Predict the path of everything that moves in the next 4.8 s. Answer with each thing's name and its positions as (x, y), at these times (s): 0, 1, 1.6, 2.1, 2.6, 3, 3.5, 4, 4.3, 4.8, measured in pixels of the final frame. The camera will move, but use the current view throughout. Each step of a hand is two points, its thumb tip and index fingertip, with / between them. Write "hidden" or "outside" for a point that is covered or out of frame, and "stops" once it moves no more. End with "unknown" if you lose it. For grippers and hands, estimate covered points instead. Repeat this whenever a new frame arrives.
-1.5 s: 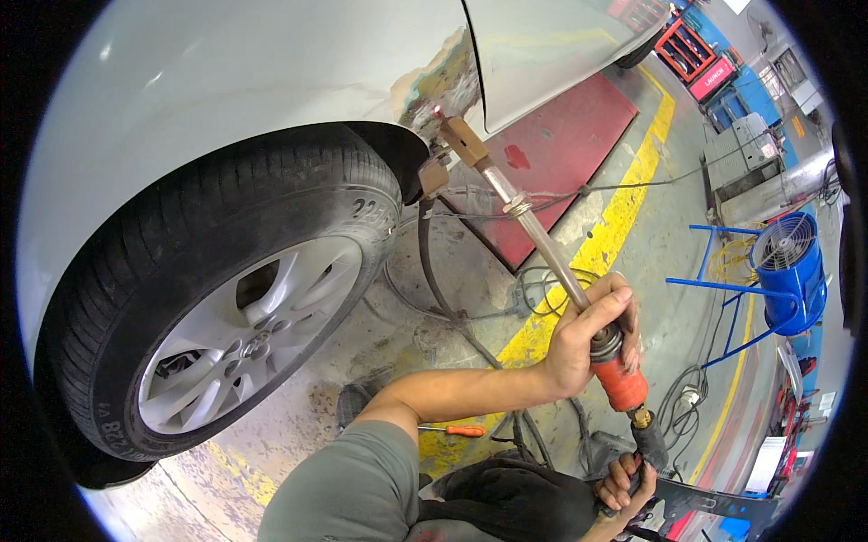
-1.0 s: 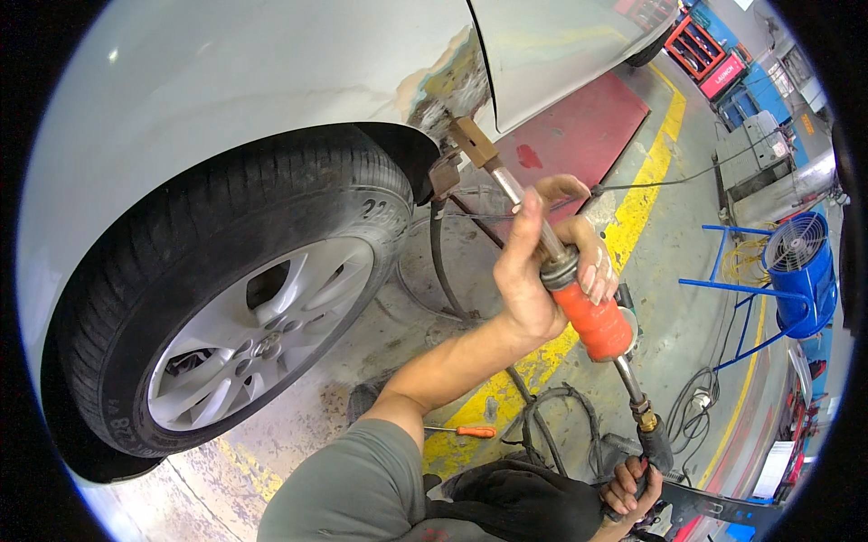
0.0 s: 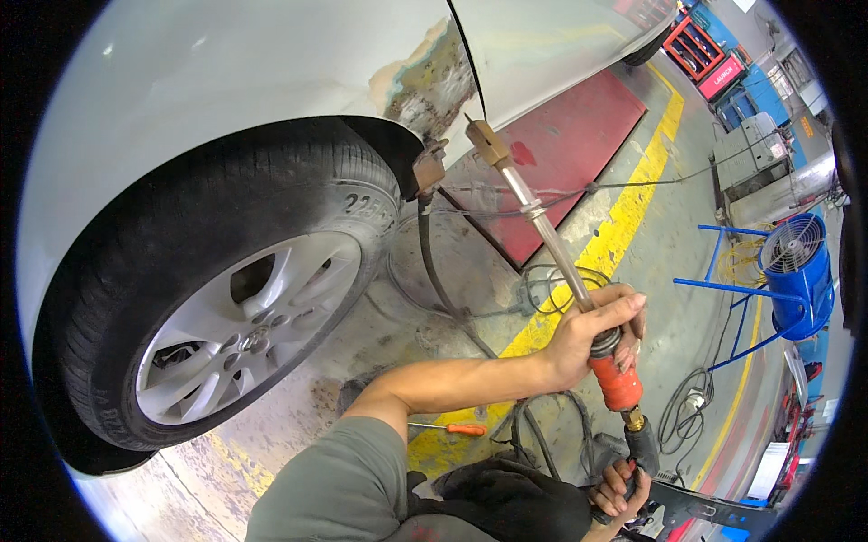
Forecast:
slide hammer dent puller with orange weight: (575, 283) (558, 282) (557, 282) (557, 291) (552, 294) (552, 286) (557, 288) (547, 287) stops
left hand: (632, 298)/(634, 333) (617, 294)/(625, 332) (614, 293)/(624, 330) (614, 293)/(621, 330) (554, 233)/(585, 251) (582, 252)/(598, 277) (609, 297)/(611, 320) (606, 289)/(615, 322) (601, 283)/(614, 319) (600, 280)/(613, 318)

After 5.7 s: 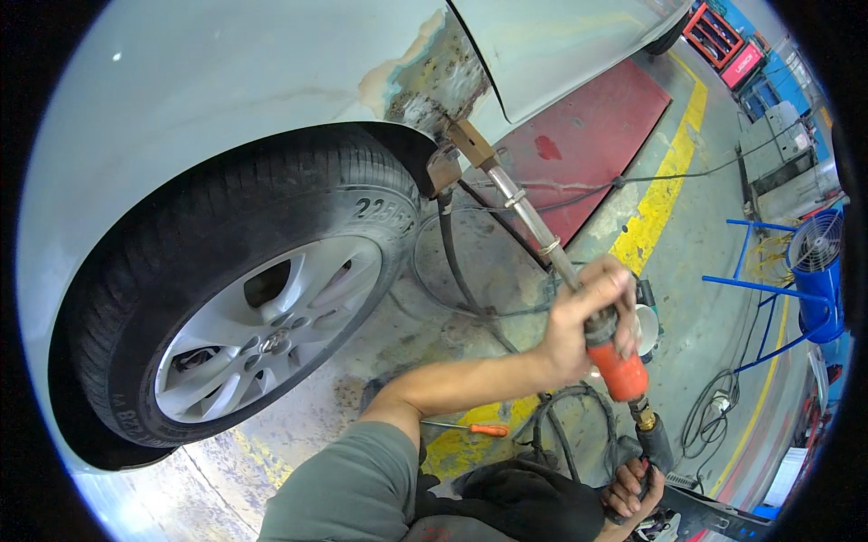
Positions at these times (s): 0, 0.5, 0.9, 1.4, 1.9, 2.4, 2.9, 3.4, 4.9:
slide hammer dent puller with orange weight: (572, 282) (576, 290) (575, 298) (568, 287) (574, 301) (569, 295) stops
left hand: (615, 271)/(626, 298) (636, 301)/(631, 316) (555, 200)/(579, 245) (603, 257)/(628, 310) (628, 298)/(630, 335) (630, 291)/(639, 352) (623, 280)/(631, 338) (624, 280)/(633, 338) (531, 205)/(589, 219)

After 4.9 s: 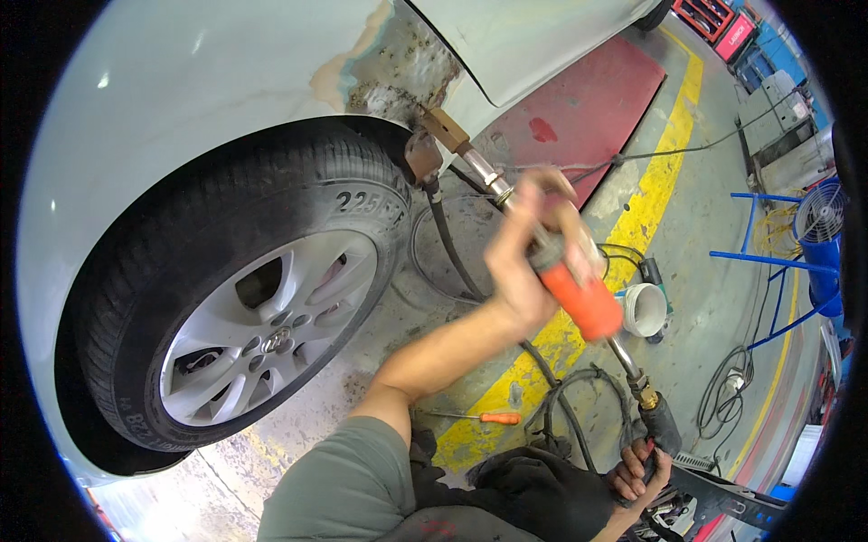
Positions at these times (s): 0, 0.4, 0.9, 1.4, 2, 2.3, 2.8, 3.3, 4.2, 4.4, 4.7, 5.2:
slide hammer dent puller with orange weight: (560, 270) (568, 275) (570, 264) (571, 260) (572, 261) (571, 261) (562, 264) (562, 259) (569, 264) (582, 257) (587, 241) (592, 241)
left hand: (509, 184)/(573, 194) (630, 286)/(636, 326) (633, 265)/(641, 317) (629, 259)/(638, 311) (630, 258)/(642, 311) (630, 260)/(640, 311) (511, 172)/(571, 193) (590, 230)/(621, 261) (631, 247)/(654, 310) (645, 237)/(669, 295) (645, 209)/(673, 270) (649, 206)/(677, 269)
right hand: (664, 446)/(646, 455) (663, 455)/(644, 462) (668, 448)/(650, 454) (672, 449)/(653, 453) (675, 452)/(658, 459) (676, 453)/(659, 458) (676, 451)/(657, 455) (670, 449)/(651, 454) (679, 445)/(663, 450) (705, 433)/(688, 440) (727, 412)/(709, 419) (734, 407)/(717, 415)

